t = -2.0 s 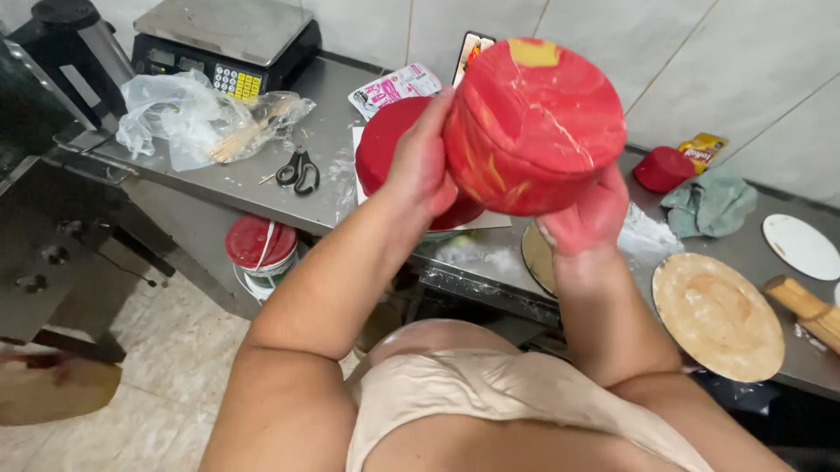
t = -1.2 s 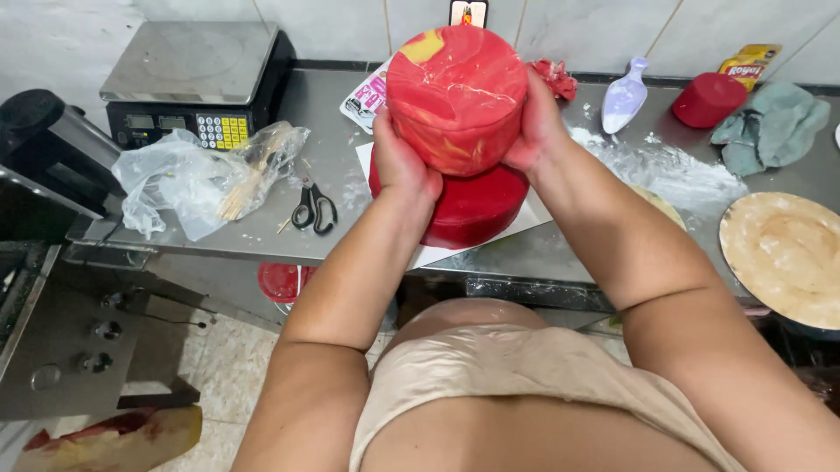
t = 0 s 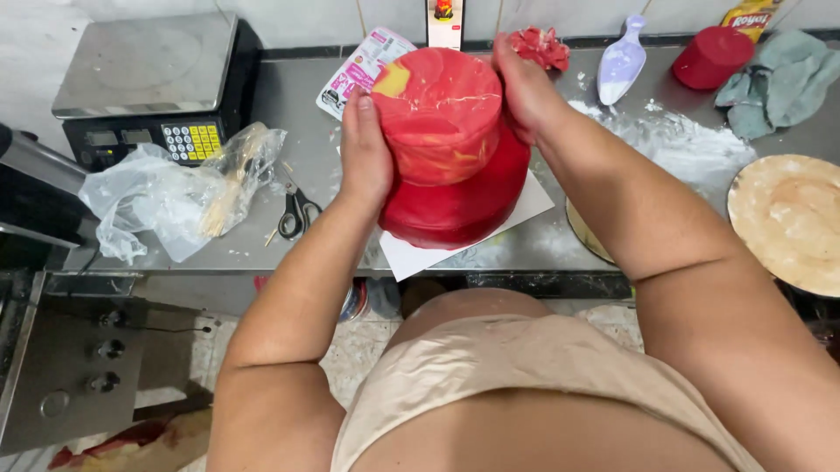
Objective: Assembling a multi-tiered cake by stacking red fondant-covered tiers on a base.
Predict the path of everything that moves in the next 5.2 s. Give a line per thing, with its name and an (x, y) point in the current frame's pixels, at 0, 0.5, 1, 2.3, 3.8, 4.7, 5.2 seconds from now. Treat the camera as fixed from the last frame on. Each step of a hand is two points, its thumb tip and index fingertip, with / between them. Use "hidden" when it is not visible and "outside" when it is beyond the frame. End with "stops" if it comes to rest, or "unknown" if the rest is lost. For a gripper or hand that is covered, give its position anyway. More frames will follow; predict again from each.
large dark red cake tier: (451, 184) (451, 184) (451, 184) (435, 185) (427, 184) (445, 177) (444, 184)
white square cake board: (451, 206) (451, 206) (451, 206) (436, 207) (430, 205) (444, 198) (444, 205)
left hand: (362, 101)/(356, 88) (351, 81)/(395, 82) (345, 84)/(391, 77) (344, 70)/(378, 62) (331, 53)/(383, 48) (342, 72)/(387, 71) (349, 81)/(384, 73)
right hand: (501, 34)/(463, 61) (510, 55)/(466, 83) (508, 52)/(464, 80) (512, 66)/(491, 56) (503, 115)/(491, 98) (526, 36)/(467, 46) (503, 48)/(460, 70)

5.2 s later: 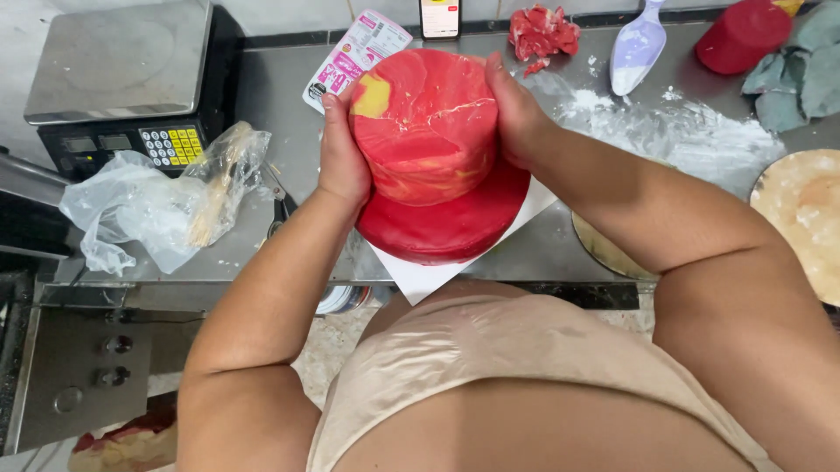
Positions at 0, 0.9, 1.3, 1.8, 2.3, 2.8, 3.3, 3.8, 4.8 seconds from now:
large dark red cake tier: (440, 194) (428, 177) (431, 182) (438, 187) (433, 188) (433, 186) (429, 182) (422, 179) (408, 176)
white square cake board: (441, 212) (425, 189) (431, 196) (436, 201) (432, 203) (432, 201) (430, 200) (424, 198) (422, 197)
left hand: (326, 95)/(368, 78) (339, 104)/(365, 69) (320, 98)/(356, 72) (338, 98)/(366, 74) (337, 124)/(351, 95) (354, 130)/(345, 98) (470, 194)/(502, 163) (481, 203)/(504, 169) (521, 218)/(536, 208)
right hand: (501, 50)/(454, 73) (491, 56)/(441, 49) (488, 48)/(446, 57) (489, 49)/(439, 54) (520, 38)/(458, 42) (507, 39)/(435, 54) (499, 27)/(419, 48) (479, 11)/(401, 45) outside/(412, 35)

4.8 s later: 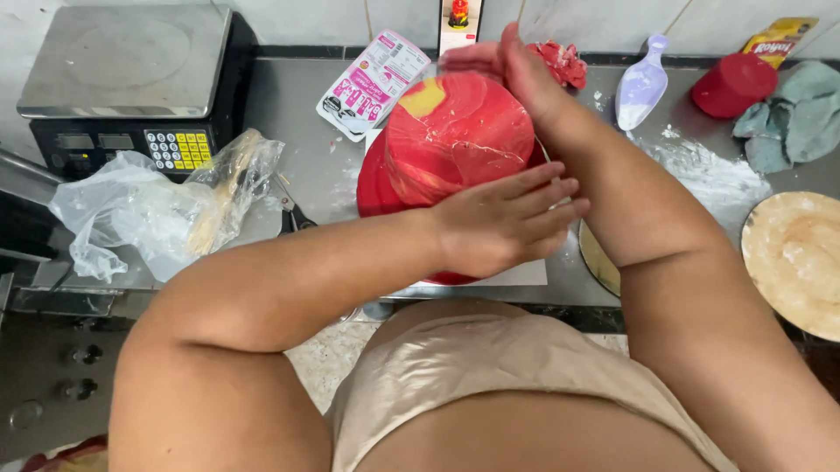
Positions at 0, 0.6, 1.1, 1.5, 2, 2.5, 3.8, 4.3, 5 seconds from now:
marbled red and yellow cake tier: (458, 136) (461, 153) (454, 155) (450, 161) (451, 162) (462, 157) (462, 160) stops
large dark red cake tier: (440, 194) (454, 211) (456, 208) (453, 212) (447, 211) (457, 212) stops
left hand: (558, 243)/(570, 233) (381, 91)/(423, 84) (360, 100)/(404, 86) (369, 106)/(417, 108) (373, 85)/(431, 91) (375, 131)/(390, 107) (367, 118)/(412, 102) (368, 96)/(427, 97) (374, 92)/(427, 89)
right hand: (514, 24)/(446, 58) (553, 118)/(506, 101) (574, 113)/(532, 91) (552, 110)/(496, 94) (564, 146)/(501, 112) (602, 100)/(537, 78) (553, 99)/(484, 98) (543, 77)/(468, 89) (552, 93)/(484, 94)

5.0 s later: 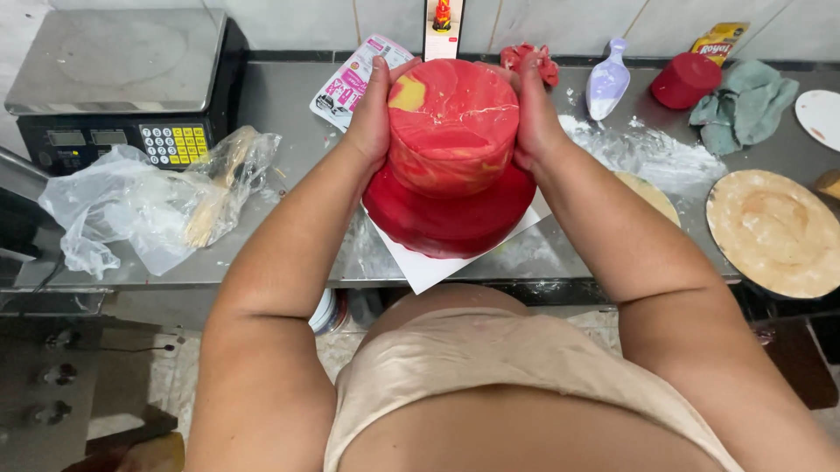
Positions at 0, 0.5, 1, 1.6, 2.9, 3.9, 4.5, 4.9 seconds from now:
marbled red and yellow cake tier: (453, 127) (450, 124) (448, 125) (447, 124) (471, 116) (437, 118) (451, 119) (450, 120)
white square cake board: (448, 208) (443, 207) (443, 204) (443, 204) (443, 204) (443, 191) stops
left hand: (377, 57)/(422, 62) (380, 56)/(423, 68) (361, 63)/(418, 63) (370, 63)/(421, 62) (499, 198)/(503, 122) (383, 245)/(355, 216) (350, 200)/(344, 176) (339, 187)/(342, 164)
right hand: (538, 53)/(475, 65) (536, 57)/(473, 72) (536, 66)/(464, 80) (530, 51)/(449, 66) (555, 41)/(456, 61) (541, 191)/(534, 174) (541, 158)/(526, 147) (548, 111)/(498, 113)

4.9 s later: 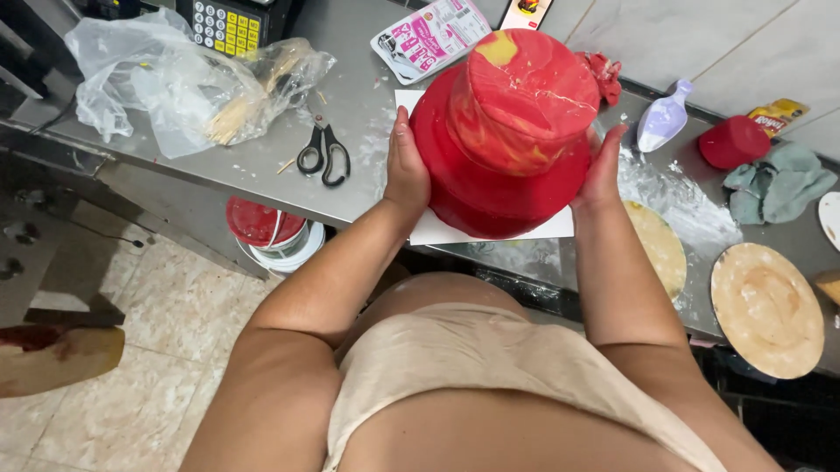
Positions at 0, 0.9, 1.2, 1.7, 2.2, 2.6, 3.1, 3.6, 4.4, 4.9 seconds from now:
marbled red and yellow cake tier: (524, 100) (521, 99) (526, 100) (519, 101) (506, 99) (510, 99) (509, 113) (509, 114) (518, 112) (517, 118)
left hand: (397, 127)/(403, 107) (401, 107)/(411, 95) (409, 105)/(418, 93) (410, 67)/(454, 67) (414, 55)/(453, 68) (414, 77)/(437, 84) (360, 137)/(377, 123) (419, 219)/(411, 180) (393, 63)/(410, 54) (415, 89)/(423, 73)
right hand: (624, 121)/(570, 110) (626, 88)/(554, 84) (618, 105)/(552, 98) (625, 145)/(578, 112) (645, 189)/(599, 155) (624, 208)/(608, 178) (628, 239)/(615, 213) (617, 250)/(604, 210) (612, 189)/(589, 161) (613, 168)/(581, 136)

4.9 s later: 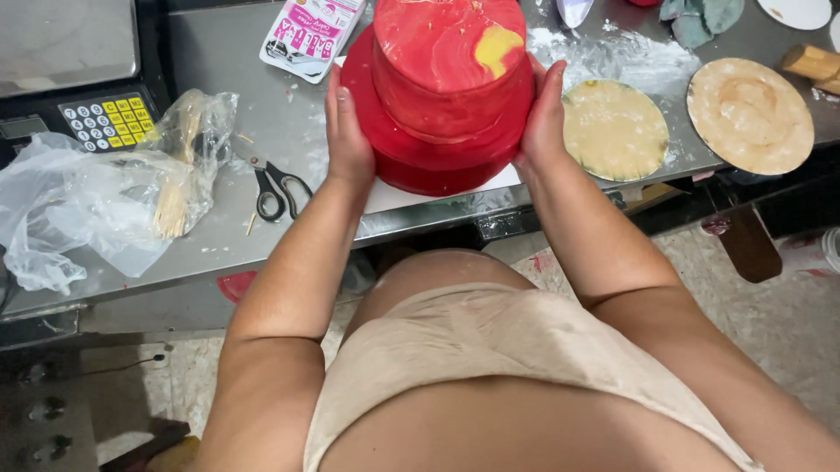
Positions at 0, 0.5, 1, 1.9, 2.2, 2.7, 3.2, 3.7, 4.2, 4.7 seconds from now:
left hand: (338, 89)/(334, 66) (309, 64)/(317, 38) (318, 59)/(338, 35) (331, 90)/(326, 67) (335, 104)/(327, 82) (340, 129)/(321, 109) (338, 102)/(325, 80) (358, 119)/(329, 96) (322, 127)/(300, 106) (336, 97)/(334, 77)
right hand: (565, 66)/(517, 48) (584, 69)/(541, 48) (570, 64)/(520, 37) (556, 97)/(539, 74) (569, 100)/(546, 78) (574, 99)/(557, 79) (554, 99)/(545, 82) (546, 100)/(540, 83) (583, 111)/(556, 88) (559, 75)/(537, 63)

